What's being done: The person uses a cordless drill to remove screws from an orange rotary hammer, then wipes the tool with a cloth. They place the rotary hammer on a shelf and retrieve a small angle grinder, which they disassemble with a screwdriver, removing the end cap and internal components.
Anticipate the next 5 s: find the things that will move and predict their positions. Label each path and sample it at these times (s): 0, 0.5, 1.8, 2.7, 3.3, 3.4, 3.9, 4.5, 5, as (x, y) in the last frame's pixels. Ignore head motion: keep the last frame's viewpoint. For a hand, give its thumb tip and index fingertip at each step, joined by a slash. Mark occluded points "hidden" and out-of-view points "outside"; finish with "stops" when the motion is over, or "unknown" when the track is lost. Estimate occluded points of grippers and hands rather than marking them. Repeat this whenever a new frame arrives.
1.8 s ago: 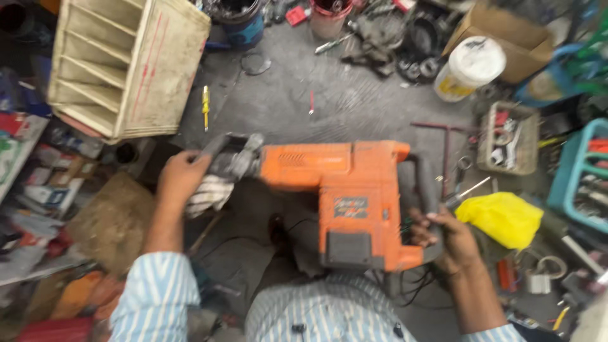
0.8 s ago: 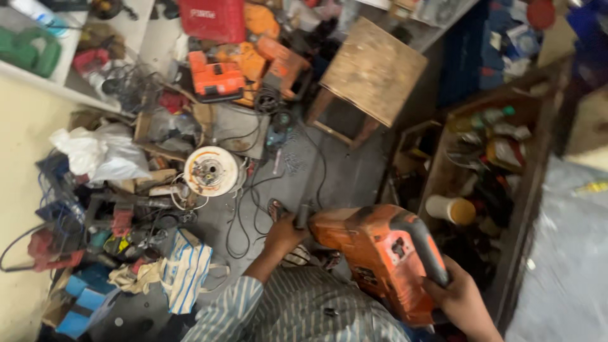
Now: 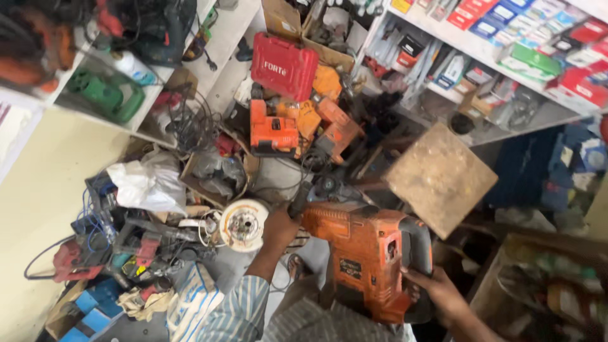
orange rotary hammer: (361, 249) (356, 188) (336, 126) stops
white cloth with dark stripes: (298, 238) (320, 149) (321, 215) (322, 275) (361, 262) (373, 251) (401, 225) (390, 206) (522, 255)
left hand: (304, 210)/(296, 199) (330, 126)/(325, 117) (318, 210)/(314, 203) (328, 253)/(336, 250) (335, 243)/(364, 243) (346, 246)/(372, 240) (424, 275)/(414, 234) (381, 237)/(375, 218) (486, 284)/(475, 271)
right hand: (403, 268)/(408, 279) (378, 174)/(383, 180) (324, 178)/(318, 180) (329, 252)/(335, 219) (356, 250)/(354, 237) (372, 233)/(365, 227) (389, 188)/(383, 201) (428, 163)/(384, 185) (530, 180)/(529, 233)

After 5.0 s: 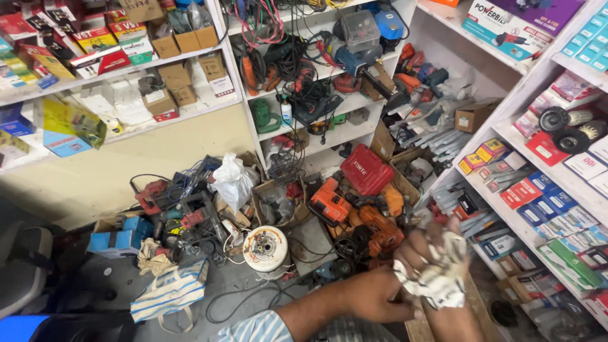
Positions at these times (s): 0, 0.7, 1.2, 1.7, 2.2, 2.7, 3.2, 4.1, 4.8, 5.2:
white cloth with dark stripes: (437, 274) (390, 229) (398, 247) (395, 285) (384, 257) (406, 264) (384, 257) (418, 261) (446, 259) (343, 233)
left hand: (412, 317)/(410, 310) (394, 261)/(379, 218) (393, 265)/(391, 249) (401, 266)/(413, 267) (378, 242)/(388, 241) (407, 262)/(414, 262) (385, 252)/(384, 251) (398, 306)/(404, 283) (398, 292)/(400, 255) (351, 241)/(345, 217)
right hand: (456, 219)/(444, 252) (458, 232)/(395, 206) (488, 246)/(464, 206) (448, 284)/(484, 240) (405, 257)/(426, 217) (410, 268)/(430, 229) (384, 276)/(407, 237) (439, 235)/(419, 240) (510, 256)/(444, 217) (394, 291)/(352, 252)

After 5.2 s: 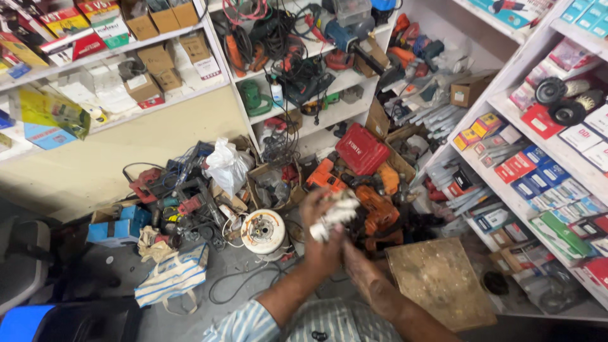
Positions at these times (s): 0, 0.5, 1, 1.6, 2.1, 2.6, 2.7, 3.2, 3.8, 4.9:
white cloth with dark stripes: (334, 217) (345, 223) (374, 214) (384, 230) (417, 240) (421, 226) (412, 216) (341, 212) (310, 144) outside
left hand: (342, 225)/(336, 201) (352, 217)/(350, 224) (352, 225)/(366, 217) (373, 279)/(367, 214) (395, 317)/(396, 238) (389, 292)/(398, 292) (391, 298)/(389, 290) (346, 267)/(342, 257) (279, 180)/(298, 186) outside
right hand: (387, 271)/(346, 234) (383, 265)/(343, 239) (367, 226)/(368, 207) (397, 220)/(380, 213) (437, 205)/(416, 226) (460, 198)/(428, 209) (451, 195)/(414, 195) (347, 187)/(340, 194) (319, 127)/(306, 133) outside

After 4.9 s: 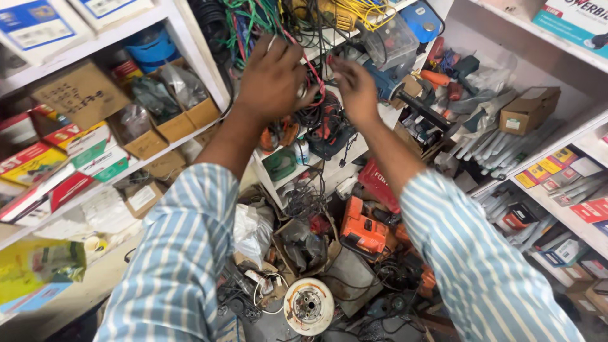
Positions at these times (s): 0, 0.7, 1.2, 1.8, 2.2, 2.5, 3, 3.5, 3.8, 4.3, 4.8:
white cloth with dark stripes: (304, 88) hidden hidden hidden hidden hidden outside hidden hidden hidden hidden
blue-grey corded angle grinder: hidden hidden (312, 70) (363, 129) (373, 181) (377, 170) (431, 280) outside outside hidden outside
left hand: (312, 83)/(302, 63) (265, 60)/(269, 52) (261, 48)/(264, 38) (265, 47)/(263, 47) (282, 48)/(286, 44) (290, 75)/(296, 72) (390, 282)/(389, 248) outside outside unknown
right hand: (322, 56)/(321, 35) (259, 50)/(279, 50) (302, 63)/(306, 68) (363, 166)/(372, 131) (375, 229)/(391, 205) (366, 209)/(385, 195) (423, 338)/(475, 302) outside outside unknown

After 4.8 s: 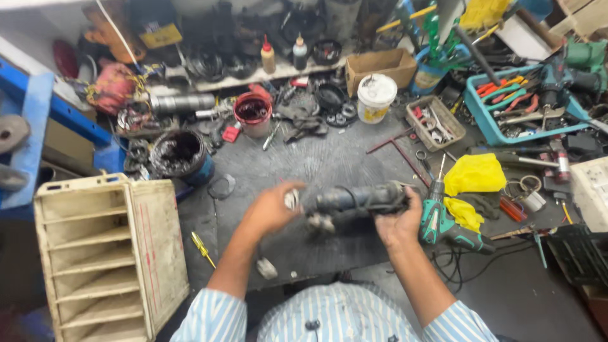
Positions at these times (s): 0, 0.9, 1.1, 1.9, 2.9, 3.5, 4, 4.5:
white cloth with dark stripes: (292, 199) (259, 226) (262, 228) (250, 222) (288, 219) stops
blue-grey corded angle grinder: (359, 199) (344, 209) (339, 201) (351, 197) (344, 194) (357, 217) (350, 183) (303, 156)
left hand: (304, 210)/(305, 188) (302, 232)/(281, 210) (323, 238)/(294, 198) (270, 239)/(272, 208) (304, 213)/(297, 203) (282, 159)/(285, 148) (326, 191)/(301, 170) (313, 182)/(321, 189)
right hand: (405, 177)/(393, 174) (345, 244)/(334, 209) (350, 226)/(330, 193) (362, 217)/(354, 201) (333, 216)/(330, 195) (343, 184)/(342, 174) (347, 157)/(340, 161) (365, 192)/(318, 136)

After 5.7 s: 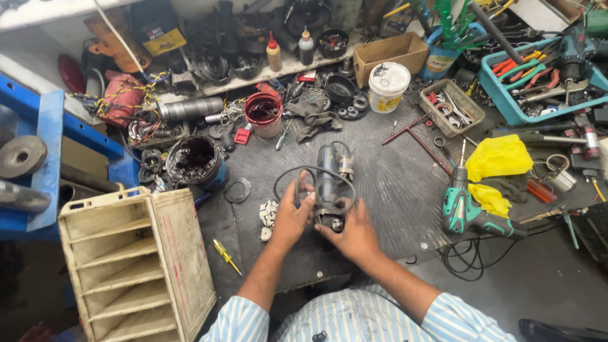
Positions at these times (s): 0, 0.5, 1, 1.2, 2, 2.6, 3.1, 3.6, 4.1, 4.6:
white cloth with dark stripes: (268, 219) (268, 219) (268, 219) (268, 219) (268, 219) (313, 220) (309, 223) stops
blue-grey corded angle grinder: (329, 185) (357, 201) (371, 199) (365, 203) (368, 200) stops
cream plastic compartment organizer: (135, 271) (135, 271) (135, 271) (152, 282) outside outside hidden hidden hidden hidden
left hand: (315, 195)/(302, 173) (274, 146)/(251, 123) (185, 250)/(132, 260) (178, 273)/(145, 284) outside (330, 238)/(320, 222) (403, 224)/(400, 193) (417, 222)/(399, 201) (420, 223)/(408, 187) (419, 216)/(408, 190)
right hand: (319, 226)/(342, 199) (392, 222)/(381, 197) (401, 211)/(398, 189) (382, 221)/(379, 203) (384, 222)/(384, 205) (410, 214)/(426, 194) (415, 209)/(420, 192) (412, 221)/(417, 182) (411, 215)/(415, 186) (412, 216)/(414, 191)

